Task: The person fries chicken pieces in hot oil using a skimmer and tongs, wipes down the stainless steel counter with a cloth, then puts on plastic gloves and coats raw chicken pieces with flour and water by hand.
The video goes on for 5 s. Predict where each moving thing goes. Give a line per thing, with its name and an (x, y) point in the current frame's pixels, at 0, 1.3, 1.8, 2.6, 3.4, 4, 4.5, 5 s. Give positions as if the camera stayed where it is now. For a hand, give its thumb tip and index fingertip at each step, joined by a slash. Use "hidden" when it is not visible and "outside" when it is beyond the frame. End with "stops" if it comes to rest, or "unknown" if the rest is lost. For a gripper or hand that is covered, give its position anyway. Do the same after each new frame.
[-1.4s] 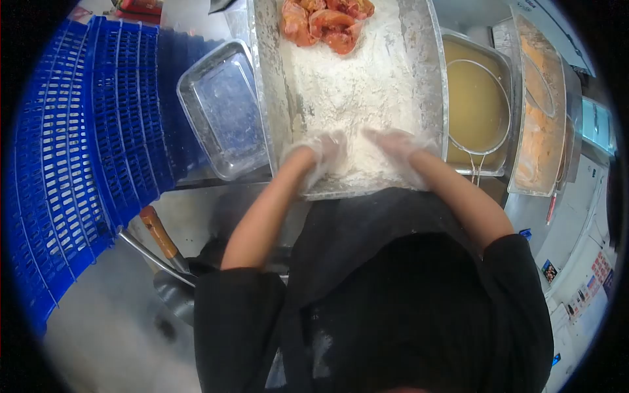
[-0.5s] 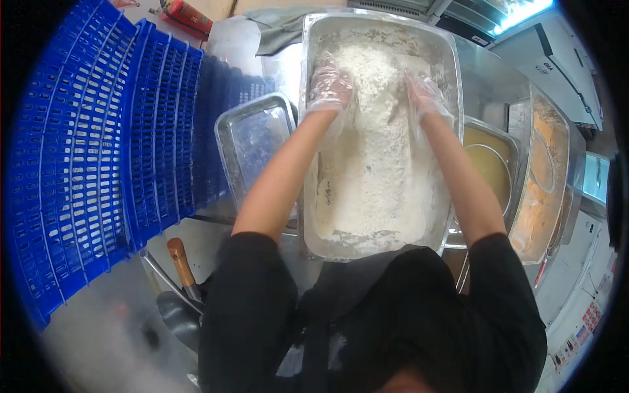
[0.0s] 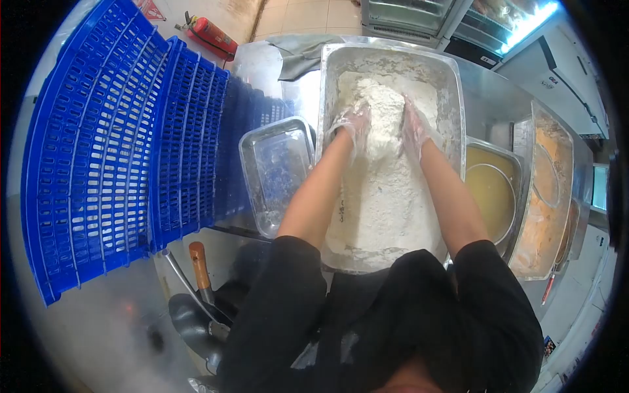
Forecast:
small chicken piece: hidden hidden hidden hidden (388, 208) hidden hidden (404, 245)
floured chicken piece: hidden (418, 151) (418, 151) (418, 151) (400, 171) (387, 186) (398, 185) (403, 183)
left hand: (367, 105)/(353, 107) (384, 203)/(386, 207) (364, 180)/(374, 182) (378, 180)/(384, 177) (380, 177)/(362, 170) (383, 169)/(387, 167) (380, 167)/(400, 171) (385, 164)/(400, 165)
right hand: (404, 96)/(389, 99) (387, 215)/(381, 224) (408, 205)/(404, 189) (394, 196)/(396, 194) (388, 171)/(388, 171) (384, 210)/(399, 181) (394, 205)/(399, 183) (399, 200)/(400, 184)

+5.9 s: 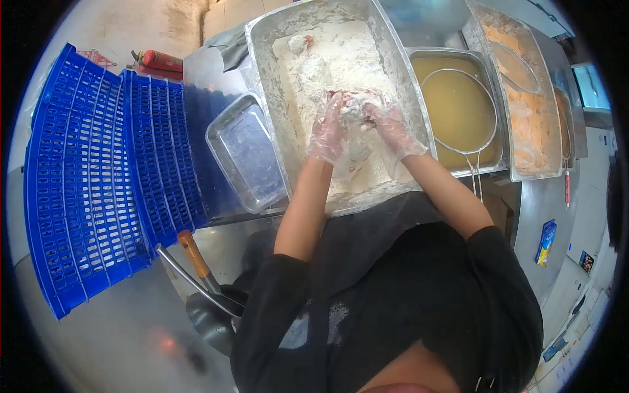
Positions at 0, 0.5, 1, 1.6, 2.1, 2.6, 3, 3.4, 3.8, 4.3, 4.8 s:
small chicken piece: (356, 149) (356, 149) (356, 149) (356, 149) (356, 149) (356, 149) (346, 117) (354, 138) (360, 154) (365, 106) (346, 121)
broad chicken piece: hidden hidden hidden hidden hidden hidden hidden hidden hidden (343, 135) (341, 153)
floured chicken piece: (354, 105) (359, 105) (356, 103) (353, 103) (370, 81) (334, 106) stops
left hand: (337, 98)/(347, 96) (347, 108)/(348, 100) (356, 106)/(340, 100) (334, 97)/(327, 94) (301, 87)/(297, 79) (339, 153)/(326, 158) (336, 116)/(317, 119) (334, 105)/(318, 92) (352, 125)/(346, 124) (335, 140)/(329, 134) (349, 172)/(332, 152)
right hand: (363, 109)/(362, 101) (365, 106)/(373, 89) (360, 118)/(363, 112) (372, 108)/(376, 111) (383, 109)/(384, 97) (359, 180)/(364, 176) (350, 131)/(358, 125) (353, 105)/(364, 88) (357, 135)/(354, 137) (369, 118)/(372, 94) (354, 144)/(351, 114)

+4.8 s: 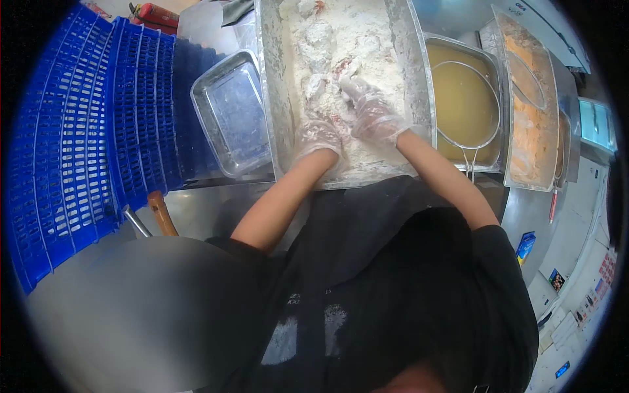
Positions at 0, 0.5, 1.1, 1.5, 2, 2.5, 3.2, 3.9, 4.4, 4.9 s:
small chicken piece: (349, 90) (355, 103) (344, 117) (351, 104) (379, 92) (438, 79) hidden hidden hidden hidden
long chicken piece: (314, 86) (314, 86) (314, 86) (314, 86) (314, 86) (318, 86) (336, 98) (382, 91) (434, 97) (472, 96)
broad chicken piece: (336, 124) (379, 93) (372, 94) (372, 94) (372, 94) (372, 94) (372, 94) (375, 92) stops
left hand: (341, 146)/(324, 122) (332, 134)/(327, 122) (326, 129)/(319, 111) (329, 105)/(332, 97) (326, 104)/(308, 98) (340, 88)/(324, 77) (331, 98)/(321, 86) (313, 84)/(309, 83) (374, 99)/(375, 84) (375, 101)/(371, 80)
right hand: (352, 116)/(353, 84) (370, 113)/(387, 87) (351, 138)/(355, 124) (363, 117)/(370, 98) (379, 102)/(385, 79) (457, 84)/(458, 61) (433, 93)/(435, 77) (387, 109)/(382, 93) (457, 101)/(456, 87) (491, 99)/(490, 94)

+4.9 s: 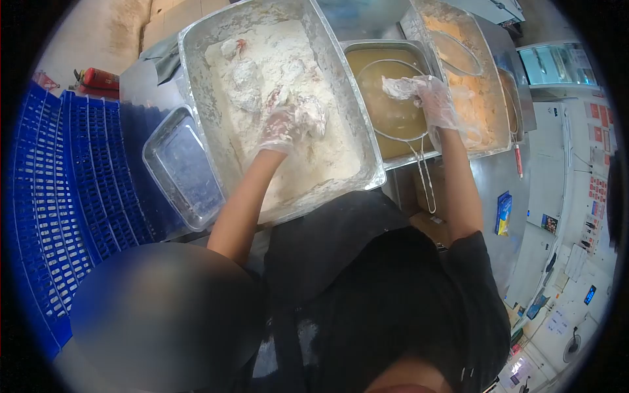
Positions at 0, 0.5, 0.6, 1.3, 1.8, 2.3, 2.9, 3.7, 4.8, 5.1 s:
broad chicken piece: (311, 115) (303, 122) (301, 122) (411, 95) (402, 101) (393, 106) hidden hidden hidden hidden
floured chicken piece: hidden hidden hidden hidden (307, 108) (291, 129) (298, 137) hidden (410, 88) (411, 86)
floured chicken piece: (277, 99) (277, 99) (277, 99) (277, 99) (277, 99) (277, 99) (277, 99) (277, 99) (263, 108) (257, 120)
left hand: (309, 125)/(301, 105) (281, 121)/(284, 115) (278, 126)/(279, 114) (325, 126)/(311, 98) (312, 109)/(304, 98) (276, 118)/(278, 122) (285, 179)/(279, 176) (290, 135)/(284, 128) (282, 105)/(270, 96) (276, 113)/(264, 107)
right hand: (420, 86)/(419, 80) (307, 133)/(308, 114) (303, 137)/(300, 112) (417, 102)/(416, 91) (367, 106)/(378, 89) (307, 134)/(310, 119) (309, 177)/(313, 164) (308, 137)/(316, 126) (426, 86)/(426, 73) (419, 94)/(417, 92)

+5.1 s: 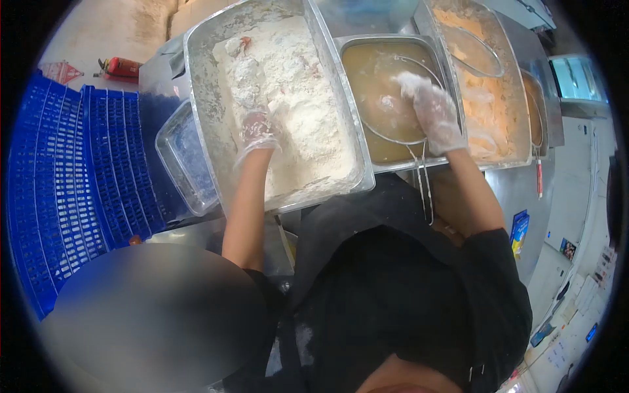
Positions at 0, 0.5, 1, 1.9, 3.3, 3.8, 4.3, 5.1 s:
floured chicken piece: (411, 84) (409, 103) stops
floured chicken piece: (257, 116) (266, 117) (276, 134) (392, 77) hidden hidden hidden hidden
knobbly chicken piece: hidden hidden hidden hidden (277, 79) (293, 124) (295, 136) hidden
left hand: (275, 109)/(264, 103) (274, 120)/(256, 117) (286, 154)/(263, 132) (262, 93)/(237, 77) (273, 125)/(264, 114) (289, 168)/(281, 152) (272, 151)/(260, 133) (300, 176)/(299, 170)
right hand: (419, 94)/(419, 91) (399, 80)/(406, 70) (289, 140)/(283, 117) (401, 80)/(412, 68) (264, 64)/(287, 40) (294, 145)/(287, 129) (296, 135)/(290, 101) (313, 166)/(309, 147)

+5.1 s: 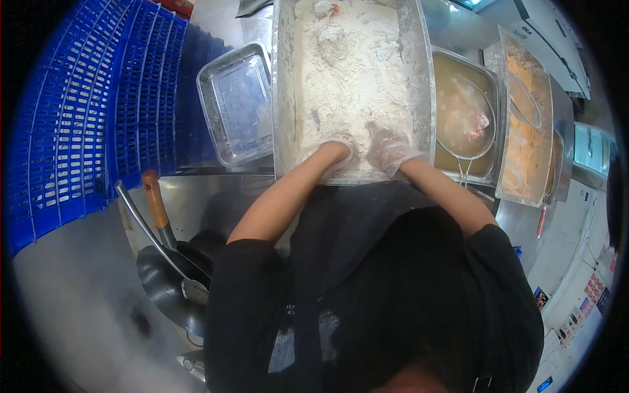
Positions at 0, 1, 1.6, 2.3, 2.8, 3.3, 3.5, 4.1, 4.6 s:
knobbly chicken piece: hidden (362, 128) (362, 116) (361, 100) (363, 96) (428, 71) (477, 84) (457, 105) (463, 95)
left hand: (351, 155)/(349, 149) (341, 145)/(332, 135) (344, 142)/(337, 132) (340, 100)/(339, 92) (340, 110)/(322, 92) (334, 127)/(332, 118) (334, 125)/(333, 117) (337, 145)/(329, 134) (352, 128)/(347, 117)
right hand: (373, 149)/(372, 130) (373, 146)/(377, 124) (355, 134)/(365, 114) (382, 102)/(389, 86) (378, 104)/(379, 77) (448, 79)/(450, 68) (491, 86)/(490, 77) (470, 108)/(469, 108) (459, 92)/(461, 85)

